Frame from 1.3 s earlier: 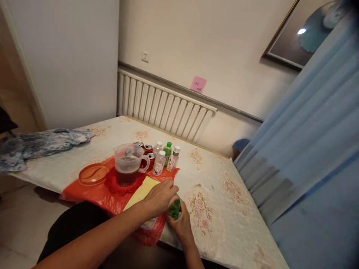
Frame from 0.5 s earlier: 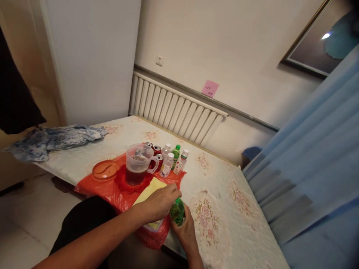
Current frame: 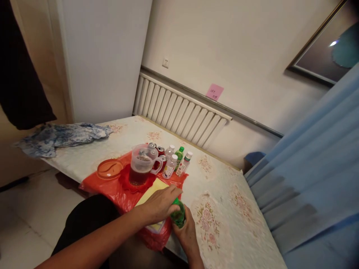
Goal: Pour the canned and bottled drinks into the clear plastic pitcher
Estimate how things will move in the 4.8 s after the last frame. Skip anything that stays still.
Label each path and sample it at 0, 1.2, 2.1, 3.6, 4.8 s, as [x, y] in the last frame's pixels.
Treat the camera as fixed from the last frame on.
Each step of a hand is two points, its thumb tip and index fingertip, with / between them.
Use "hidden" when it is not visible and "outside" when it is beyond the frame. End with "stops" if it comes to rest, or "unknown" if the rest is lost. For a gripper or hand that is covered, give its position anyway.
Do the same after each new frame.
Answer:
green plastic tea bottle: [178, 214] [170, 158] [168, 150] [166, 157] [171, 189]
green bottle cap: [177, 202] [150, 200] [149, 200] [147, 192] [156, 181]
left hand: [176, 206]/[181, 198] [153, 202]/[154, 201] [151, 204]/[154, 202] [149, 195]/[151, 190] [156, 185]/[160, 179]
right hand: [175, 217]/[179, 204] [175, 164]/[174, 153] [170, 151]/[168, 147] [172, 165]/[170, 156] [174, 198]/[170, 183]

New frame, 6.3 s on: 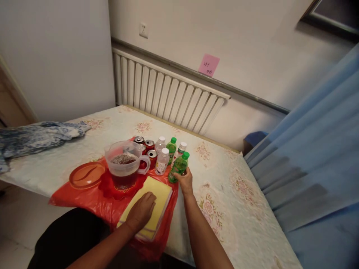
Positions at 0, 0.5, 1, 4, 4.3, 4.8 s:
right hand: [174, 173]/[179, 166] [169, 171]/[175, 163] [181, 200]/[181, 196] [189, 205]/[186, 219] [183, 209]/[185, 216] [175, 169]/[187, 163]

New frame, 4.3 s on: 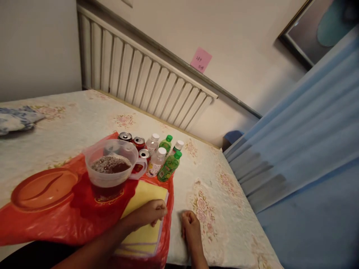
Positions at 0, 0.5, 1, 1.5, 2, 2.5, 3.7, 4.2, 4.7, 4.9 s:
green plastic tea bottle: [169, 167] [169, 167] [171, 170] [163, 191] [163, 197] [159, 205] [153, 221] [154, 221] [150, 218] [147, 219]
green bottle cap: [178, 154] [178, 154] [183, 157] [177, 177] [170, 182] [175, 185] [144, 195] [143, 198] stops
left hand: [168, 212]/[164, 215] [157, 211]/[159, 211] [155, 205]/[156, 202] [156, 210]/[159, 184] [153, 218]/[160, 195] [149, 226]/[156, 200] [137, 250]/[151, 215] [136, 252]/[151, 215] [132, 253]/[148, 206] [128, 256]/[146, 212]
right hand: [182, 212]/[183, 219] [172, 171]/[183, 162] [171, 168]/[178, 161] [160, 198]/[167, 182] [169, 187]/[175, 173] [175, 185]/[179, 176] [147, 191]/[150, 194] [145, 198]/[145, 189] [141, 164]/[139, 172] [135, 164]/[142, 172]

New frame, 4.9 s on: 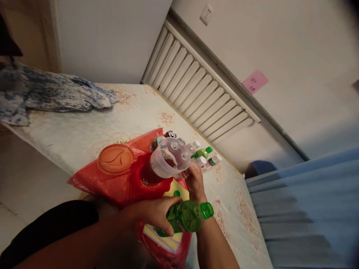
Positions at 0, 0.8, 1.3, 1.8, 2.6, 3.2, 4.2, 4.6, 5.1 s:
green plastic tea bottle: [186, 217] [188, 211] [184, 186] [175, 168] [170, 168] stops
clear plastic pitcher: [165, 161] [203, 161] [228, 188] [221, 197] [213, 188] [210, 185] stops
left hand: [170, 241]/[183, 209] [171, 235]/[188, 203] [175, 205]/[186, 180] [167, 183]/[174, 164] [161, 181]/[168, 165] stops
right hand: [188, 163]/[189, 172] [239, 162]/[242, 179] [269, 186]/[276, 206] [257, 189]/[264, 208] [241, 173]/[247, 188] [235, 167]/[242, 182] [233, 165]/[243, 180] stops

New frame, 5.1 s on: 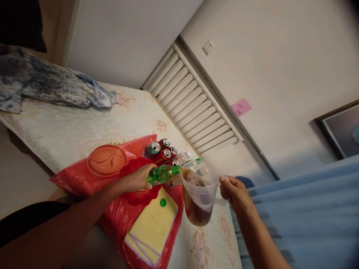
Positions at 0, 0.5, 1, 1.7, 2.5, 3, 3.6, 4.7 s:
green plastic tea bottle: [161, 175] [161, 175] [161, 176] [161, 176] [162, 176] [162, 176] [162, 171] [141, 140]
clear plastic pitcher: [200, 194] [200, 194] [199, 194] [200, 195] [200, 195] [200, 195] [195, 193] [158, 168]
left hand: [149, 187]/[159, 172] [149, 187]/[159, 173] [149, 187]/[158, 172] [149, 187]/[158, 172] [149, 186]/[159, 172] [149, 186]/[159, 172] [150, 184]/[159, 168] [144, 154]/[136, 139]
right hand: [220, 176]/[228, 190] [220, 176]/[228, 190] [220, 176]/[227, 190] [219, 176]/[228, 191] [219, 177]/[227, 190] [219, 177]/[227, 191] [222, 184]/[227, 200] [184, 174]/[181, 187]

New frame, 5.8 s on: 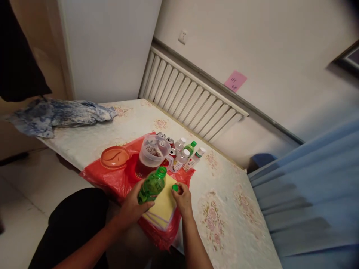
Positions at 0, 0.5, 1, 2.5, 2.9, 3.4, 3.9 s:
green plastic tea bottle: [152, 186] [175, 204] [179, 210] [181, 212] [181, 212] [182, 207] [180, 195]
green bottle cap: [176, 188] [206, 203] [209, 210] [210, 211] [207, 208] [199, 195] [186, 165]
left hand: [153, 200]/[150, 179] [170, 219]/[171, 195] [170, 226]/[176, 200] [172, 228]/[179, 203] [173, 228]/[179, 203] [176, 225]/[180, 199] [183, 209]/[182, 189]
right hand: [173, 190]/[174, 185] [202, 204]/[196, 195] [204, 209]/[202, 203] [209, 211]/[207, 190] [205, 205]/[204, 198] [194, 217]/[197, 195] [191, 219]/[192, 205]

